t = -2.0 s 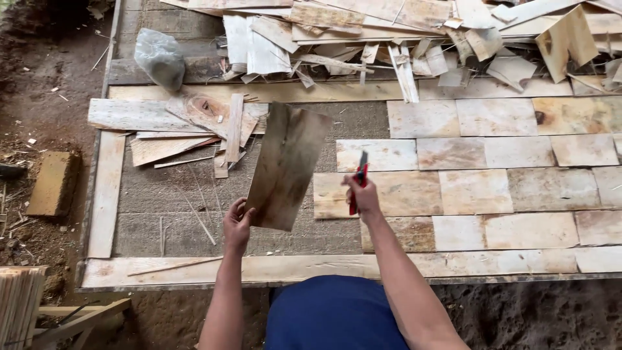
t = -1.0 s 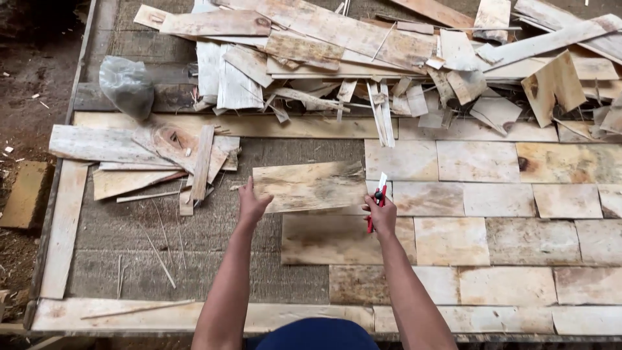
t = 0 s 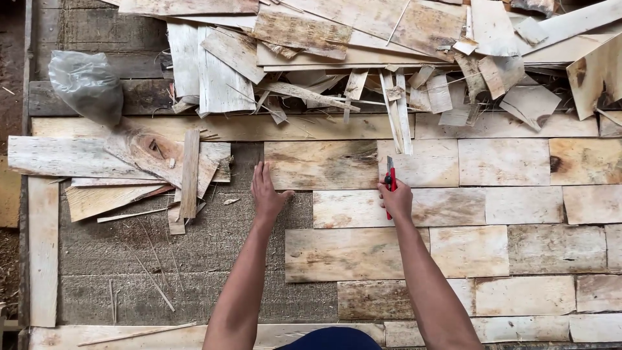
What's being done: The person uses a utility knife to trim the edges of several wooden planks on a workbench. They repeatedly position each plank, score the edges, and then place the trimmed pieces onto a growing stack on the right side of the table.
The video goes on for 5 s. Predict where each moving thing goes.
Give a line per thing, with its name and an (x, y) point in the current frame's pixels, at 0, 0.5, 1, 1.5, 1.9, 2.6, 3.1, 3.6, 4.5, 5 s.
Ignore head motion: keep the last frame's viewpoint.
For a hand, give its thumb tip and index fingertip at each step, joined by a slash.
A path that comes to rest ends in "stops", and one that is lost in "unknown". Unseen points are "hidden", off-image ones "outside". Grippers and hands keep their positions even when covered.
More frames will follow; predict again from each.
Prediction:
red utility knife: (390, 185) (387, 184) (387, 183) (387, 183) (387, 182) (388, 186) (375, 249) (387, 309) (314, 337) (315, 333)
left hand: (293, 195)/(268, 163) (291, 194)/(270, 165) (289, 192)/(269, 168) (290, 193)/(269, 168) (290, 193)/(271, 170) (289, 196)/(269, 179) (272, 273)/(264, 256) (285, 309)/(266, 282) (273, 304)/(269, 282) (275, 315)/(268, 289)
right hand: (379, 186)/(380, 182) (377, 186)/(379, 181) (377, 186)/(378, 181) (377, 186)/(378, 183) (376, 185)/(377, 183) (376, 188)/(379, 186) (363, 249)/(364, 250) (375, 311)/(375, 308) outside/(318, 340) (326, 349)/(319, 328)

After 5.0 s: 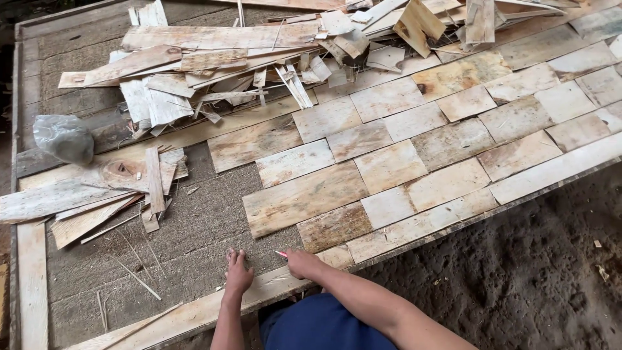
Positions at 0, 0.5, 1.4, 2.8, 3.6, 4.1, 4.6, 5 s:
red utility knife: (284, 255) (282, 254) (283, 251) (192, 266) (140, 266) (139, 263) (153, 255) (149, 257)
bunch of thin wood slivers: (139, 273) (139, 273) (139, 273) (139, 273) (136, 276) (130, 263) (137, 256) (129, 250)
left hand: (253, 268)/(242, 249) (256, 266)/(247, 252) (258, 261)/(251, 252) (115, 314)/(116, 310) (100, 313)/(103, 314) (85, 304)/(92, 300) (80, 295)/(91, 292) (81, 291)/(90, 286)
right hand: (295, 263)/(288, 253) (287, 262)/(291, 259) (288, 259)/(292, 254) (188, 273)/(189, 273) (124, 293)/(147, 270) (133, 278)/(144, 263) (149, 268)/(157, 262) (151, 268)/(157, 261)

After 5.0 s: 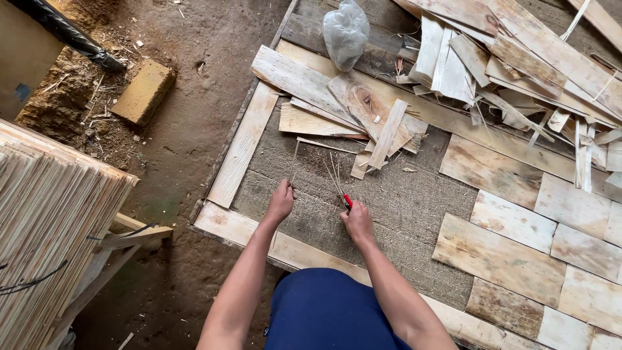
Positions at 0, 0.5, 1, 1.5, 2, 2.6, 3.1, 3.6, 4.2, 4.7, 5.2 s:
red utility knife: (347, 201) (334, 197) (349, 165) (341, 145) (332, 167) (362, 191) (347, 188) (349, 183) (383, 171) (373, 186) (383, 179)
bunch of thin wood slivers: (335, 182) (320, 180) (305, 175) (297, 170) (304, 154) (301, 154) (305, 171) (327, 178) (315, 173) (330, 175) (332, 171)
small rectangular veneer scrap: (361, 166) (361, 166) (361, 166) (361, 166) (331, 204) (343, 215) stops
left hand: (288, 189)/(295, 189) (326, 176)/(327, 181) (306, 170)/(313, 177) (299, 167)/(302, 169) (310, 148)/(310, 157) (307, 156)/(310, 162) (309, 165)/(312, 173) (334, 175)/(334, 182) (320, 170)/(322, 175) (336, 175)/(336, 181) (338, 173)/(342, 174)
right hand: (345, 214)/(348, 209) (317, 202)/(322, 202) (340, 173)/(340, 169) (346, 156)/(343, 151) (319, 172)/(320, 169) (348, 195)/(355, 194) (340, 198)/(341, 203) (333, 187)/(335, 188) (370, 170)/(373, 174) (361, 184)/(361, 191) (367, 176)/(368, 181)

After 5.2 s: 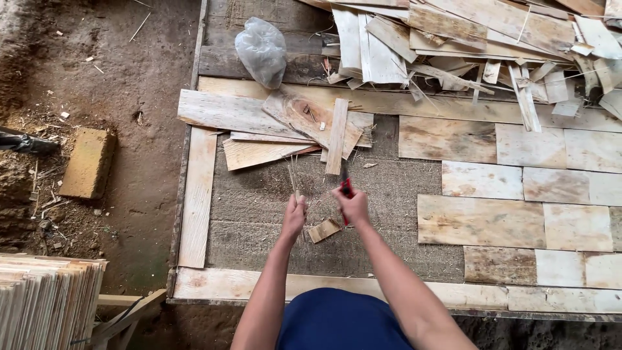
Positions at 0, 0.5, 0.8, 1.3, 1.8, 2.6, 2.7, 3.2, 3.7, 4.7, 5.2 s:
red utility knife: (346, 191) (380, 165) (378, 163) (370, 159) (334, 198) (341, 213) (345, 208) (376, 187) (354, 188) (334, 204) (332, 206)
bunch of thin wood slivers: (295, 197) (293, 194) (297, 193) (292, 198) (305, 193) (313, 205) (322, 206) (306, 203) (298, 199) (310, 200) (311, 197)
small rectangular veneer scrap: (324, 230) (324, 230) (324, 230) (324, 230) (324, 230) (322, 222) (326, 214) (312, 210) (306, 207) (314, 192) (315, 190)
left hand: (302, 197)/(306, 197) (300, 196)/(301, 200) (302, 196)/(304, 200) (299, 196)/(299, 201) (322, 193)/(317, 202) (332, 217)/(318, 219) (336, 227)/(330, 224) (314, 209)/(318, 209) (309, 201)/(311, 199) (315, 193)/(323, 196) (314, 192)/(321, 193)
right hand: (330, 193)/(332, 197) (370, 169)/(374, 165) (367, 172)/(372, 171) (361, 170)/(366, 171) (322, 199)/(325, 202) (332, 221)/(335, 217) (333, 215)/(336, 210) (364, 196)/(369, 198) (347, 198)/(349, 196) (316, 201)/(324, 199) (313, 201)/(320, 201)

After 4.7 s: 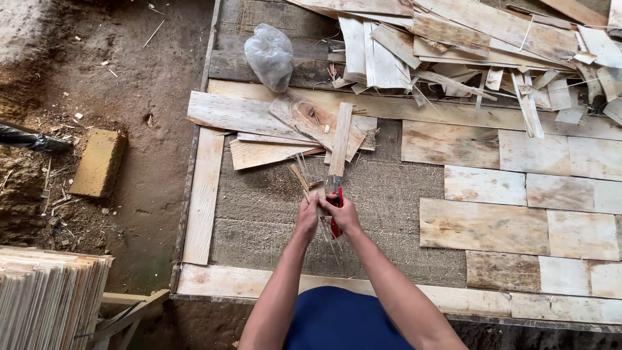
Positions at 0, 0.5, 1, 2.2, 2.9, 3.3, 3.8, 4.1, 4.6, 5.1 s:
red utility knife: (336, 205) (333, 206) (337, 195) (353, 191) (397, 118) (435, 1) (322, 97) (314, 102) (384, 25) (351, 107)
bunch of thin wood slivers: (313, 200) (313, 197) (320, 191) (335, 188) (383, 118) (407, 2) (394, 13) stops
small rectangular veneer scrap: (317, 193) (318, 191) (324, 184) (338, 186) (384, 116) (414, 5) (402, 5) stops
left hand: (317, 193)/(325, 197) (316, 192)/(323, 194) (323, 188)/(331, 186) (342, 179)/(348, 179) (280, 186)/(268, 172) stops
right hand: (318, 202)/(326, 200) (315, 201)/(322, 201) (324, 191)/(330, 193) (338, 188)/(344, 196) (383, 108)/(381, 124) outside/(421, 8) (311, 109)/(320, 107) (313, 110)/(316, 112) (362, 29)/(376, 28) (337, 122)/(355, 108)

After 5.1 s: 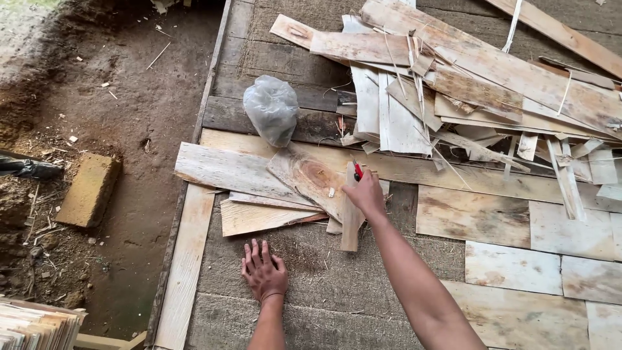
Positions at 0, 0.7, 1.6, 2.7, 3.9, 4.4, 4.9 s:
red utility knife: (358, 172) (335, 179) (358, 170) (358, 158) (351, 187) (335, 205) (321, 168)
narrow wood strip: (351, 208) (349, 249) (349, 249) (349, 249) (349, 249) (340, 263) (335, 268)
right hand: (341, 188)/(363, 172) (329, 190)/(331, 194) (368, 168)/(362, 168) (378, 162)/(374, 168) (335, 204)/(359, 189) (325, 216)/(335, 213) (318, 174)/(322, 173)

